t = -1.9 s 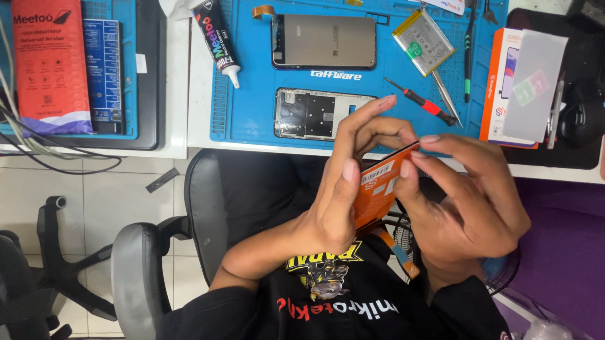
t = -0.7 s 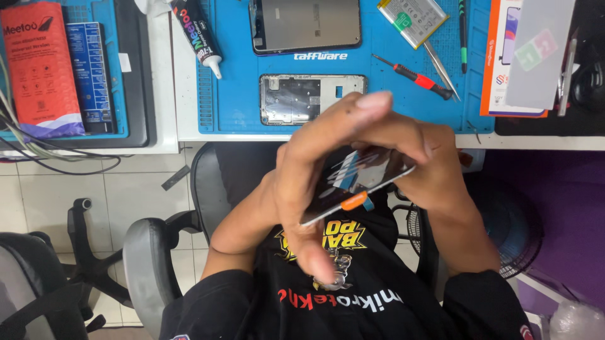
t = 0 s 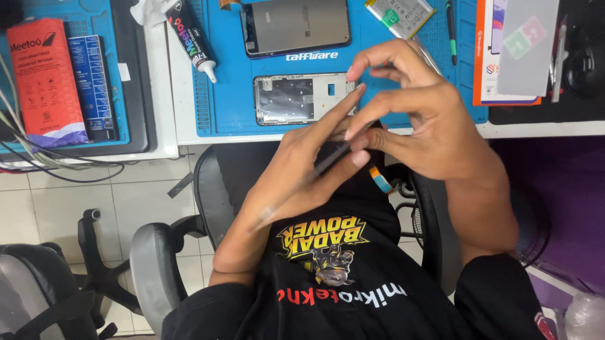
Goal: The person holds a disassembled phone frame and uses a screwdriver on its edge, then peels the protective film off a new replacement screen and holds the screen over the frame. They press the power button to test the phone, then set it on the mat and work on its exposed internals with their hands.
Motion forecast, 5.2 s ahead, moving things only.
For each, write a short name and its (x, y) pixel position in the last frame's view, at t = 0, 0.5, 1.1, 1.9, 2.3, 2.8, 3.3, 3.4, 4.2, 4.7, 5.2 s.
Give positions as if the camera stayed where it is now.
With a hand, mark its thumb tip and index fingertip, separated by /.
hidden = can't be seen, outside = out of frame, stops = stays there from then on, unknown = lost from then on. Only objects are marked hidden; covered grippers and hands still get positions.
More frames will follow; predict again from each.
replacement phone screen with orange back: (317, 172) (335, 166) (356, 165) (324, 91) (328, 77) (335, 56) (374, 44) (377, 53) (504, 36) (498, 30) (493, 30)
disassembled phone frame: (305, 99) (305, 99) (305, 99) (305, 99) (305, 99) (305, 99) (305, 99) (305, 99) (311, 101) (312, 96) (321, 86)
left hand: (365, 159)/(355, 88) (358, 175)/(342, 98) (379, 207)/(319, 75) (280, 98)/(285, 51) (272, 91)/(284, 37) (282, 49)/(301, 5) (335, 28)/outside (343, 37)/outside (280, 137)/(228, 33) (287, 135)/(214, 30) (307, 127)/(219, 6)
right hand: (354, 151)/(354, 132) (369, 130)/(358, 120) (372, 128)/(340, 115) (395, 108)/(386, 61) (351, 166)/(415, 60) (404, 95)/(379, 33) (461, 48)/(360, 35) (454, 52)/(362, 40) (538, 88)/(502, 32) (481, 87)/(513, 19) (463, 93)/(495, 24)

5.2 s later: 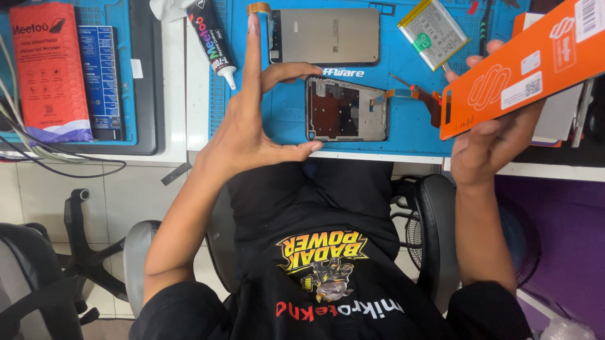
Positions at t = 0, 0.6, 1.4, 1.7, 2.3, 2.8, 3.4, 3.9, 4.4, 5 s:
replacement phone screen with orange back: (525, 68) (463, 81) (430, 90) (415, 98) (387, 113) (381, 116) (400, 159) (392, 181) (400, 182) (400, 166)
disassembled phone frame: (347, 110) (373, 105) (382, 104) (383, 106) (379, 118) (373, 123) (392, 168) (383, 183) (388, 182) (393, 172)
left hand: (322, 143)/(249, 15) (368, 152)/(351, 59) (382, 149)/(361, 56) (385, 149)/(358, 57) (373, 159)/(341, 55) (362, 154)/(339, 51) (364, 98)/(416, 74) (387, 115)/(417, 113) (388, 102)/(433, 117) (389, 108)/(430, 123)
right hand: (486, 129)/(525, 60) (434, 139)/(471, 72) (417, 144)/(452, 79) (404, 152)/(450, 75) (379, 166)/(435, 75) (376, 183)/(445, 72) (446, 156)/(388, 140) (418, 183)/(377, 162) (429, 206)/(399, 137) (437, 186)/(406, 111)

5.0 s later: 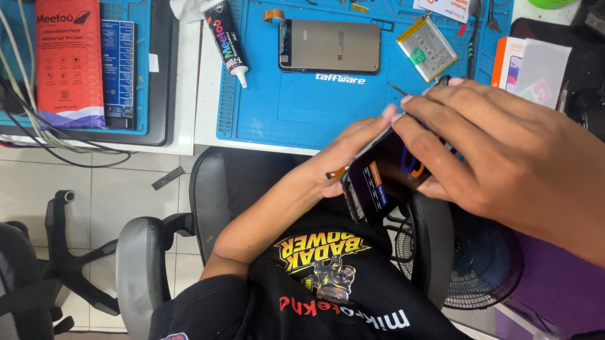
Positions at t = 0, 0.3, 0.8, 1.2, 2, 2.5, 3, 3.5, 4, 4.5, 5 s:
replacement phone screen with orange back: (397, 165) (395, 165) (391, 162) (400, 166) (405, 162) (403, 165) (403, 174) (403, 180) (400, 179) stops
disassembled phone frame: (393, 166) (392, 165) (389, 163) (398, 167) (403, 163) (402, 166) (401, 174) (401, 180) (399, 179) stops
left hand: (387, 113)/(424, 129) (383, 115)/(418, 116) (347, 103)/(405, 88) (392, 228)/(358, 123) (368, 228)/(336, 106) (360, 234)/(345, 105) (348, 235)/(360, 108) (349, 240)/(358, 115) (349, 241)/(359, 119) (345, 241)/(357, 117) (350, 239)/(358, 116)
right hand: (431, 184)/(405, 111) (428, 179)/(405, 108) (422, 179)/(404, 109) (421, 190)/(406, 107) (411, 204)/(365, 146) (401, 218)/(360, 163) (410, 220)/(373, 167) (409, 227)/(373, 167) (411, 229)/(371, 165) (405, 226)/(364, 165) (410, 222)/(367, 164)

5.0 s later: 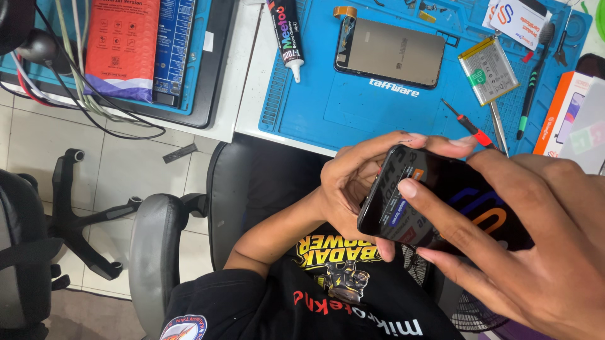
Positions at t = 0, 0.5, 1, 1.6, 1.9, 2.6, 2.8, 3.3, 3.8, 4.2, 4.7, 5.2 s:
replacement phone screen with orange back: (447, 203) (448, 205) (446, 204) (446, 206) (446, 207) (440, 207) (435, 206) (437, 192) (459, 191) (446, 187) (444, 148) (462, 83)
disassembled phone frame: (445, 203) (446, 205) (444, 204) (444, 206) (444, 207) (438, 207) (433, 206) (435, 192) (458, 189) (446, 185) (444, 146) (462, 83)
left hand: (386, 256)/(420, 134) (389, 256)/(426, 138) (397, 259)/(432, 141) (401, 260)/(435, 143) (402, 262)/(434, 149) (394, 261)/(423, 150) (388, 261)/(421, 146) (391, 255)/(425, 131) (377, 199)/(370, 176) (367, 195)/(365, 154) (339, 147)/(334, 139) (327, 122)/(328, 121)
right hand: (445, 248)/(418, 184) (439, 250)/(411, 186) (443, 246)/(414, 183) (438, 246)/(410, 182) (437, 250)/(412, 185) (429, 249)/(406, 183) (424, 245)/(401, 179) (413, 221)/(392, 176) (423, 209)/(412, 171) (435, 194)/(396, 169) (430, 187)/(465, 154) (472, 149)/(563, 98)

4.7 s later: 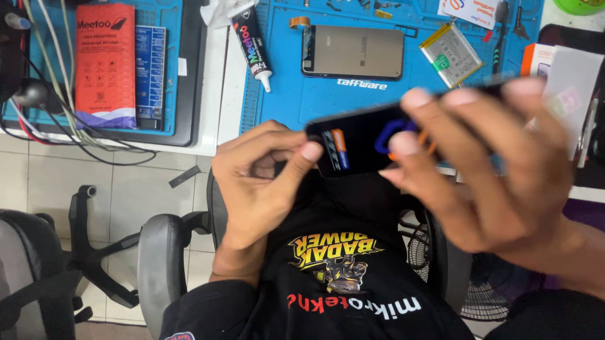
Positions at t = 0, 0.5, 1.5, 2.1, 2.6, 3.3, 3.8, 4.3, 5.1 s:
replacement phone screen with orange back: (406, 132) (416, 69) (372, 111) (377, 113) (377, 111) (373, 113) (368, 113) (367, 101) (370, 99)
disassembled phone frame: (406, 130) (416, 69) (372, 108) (378, 108) (377, 108) (373, 110) (368, 111) (367, 100) (370, 99)
left hand: (313, 146)/(308, 139) (302, 125)/(304, 124) (344, 112)/(331, 87) (357, 111)/(351, 95) (367, 115)/(355, 98) (351, 111)/(343, 95) (338, 118)/(353, 83) (324, 126)/(356, 54) (339, 146)/(356, 47)
right hand: (402, 172)/(417, 133) (430, 129)/(508, 69) (410, 98)/(424, 86) (386, 120)/(414, 96) (390, 113)/(408, 98) (395, 107)/(411, 99) (388, 119)/(412, 98) (377, 134)/(414, 71) (354, 146)/(420, 64)

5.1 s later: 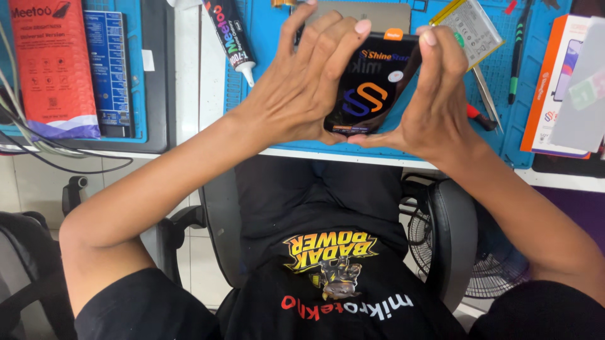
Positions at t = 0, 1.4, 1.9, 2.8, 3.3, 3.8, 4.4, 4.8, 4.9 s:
replacement phone screen with orange back: (371, 87) (372, 111) (376, 119) (365, 98) (364, 79) (338, 91) (367, 163) (375, 257) (352, 240)
disassembled phone frame: (371, 87) (372, 109) (377, 115) (365, 96) (364, 79) (338, 91) (366, 160) (375, 253) (352, 236)
left hand: (336, 137)/(354, 29) (341, 107)/(348, 89) (366, 117)/(343, 106) (327, 113)/(351, 63) (323, 129)/(345, 17) (308, 140)/(310, 47) (329, 181)/(342, 208) (325, 285)/(334, 171) (327, 281)/(340, 183)
right hand: (353, 136)/(430, 48) (415, 99)/(431, 96) (398, 115)/(424, 110) (377, 115)/(422, 66) (366, 135)/(416, 30) (324, 158)/(401, 89) (319, 155)/(372, 127) (343, 250)/(358, 175) (361, 230)/(353, 167)

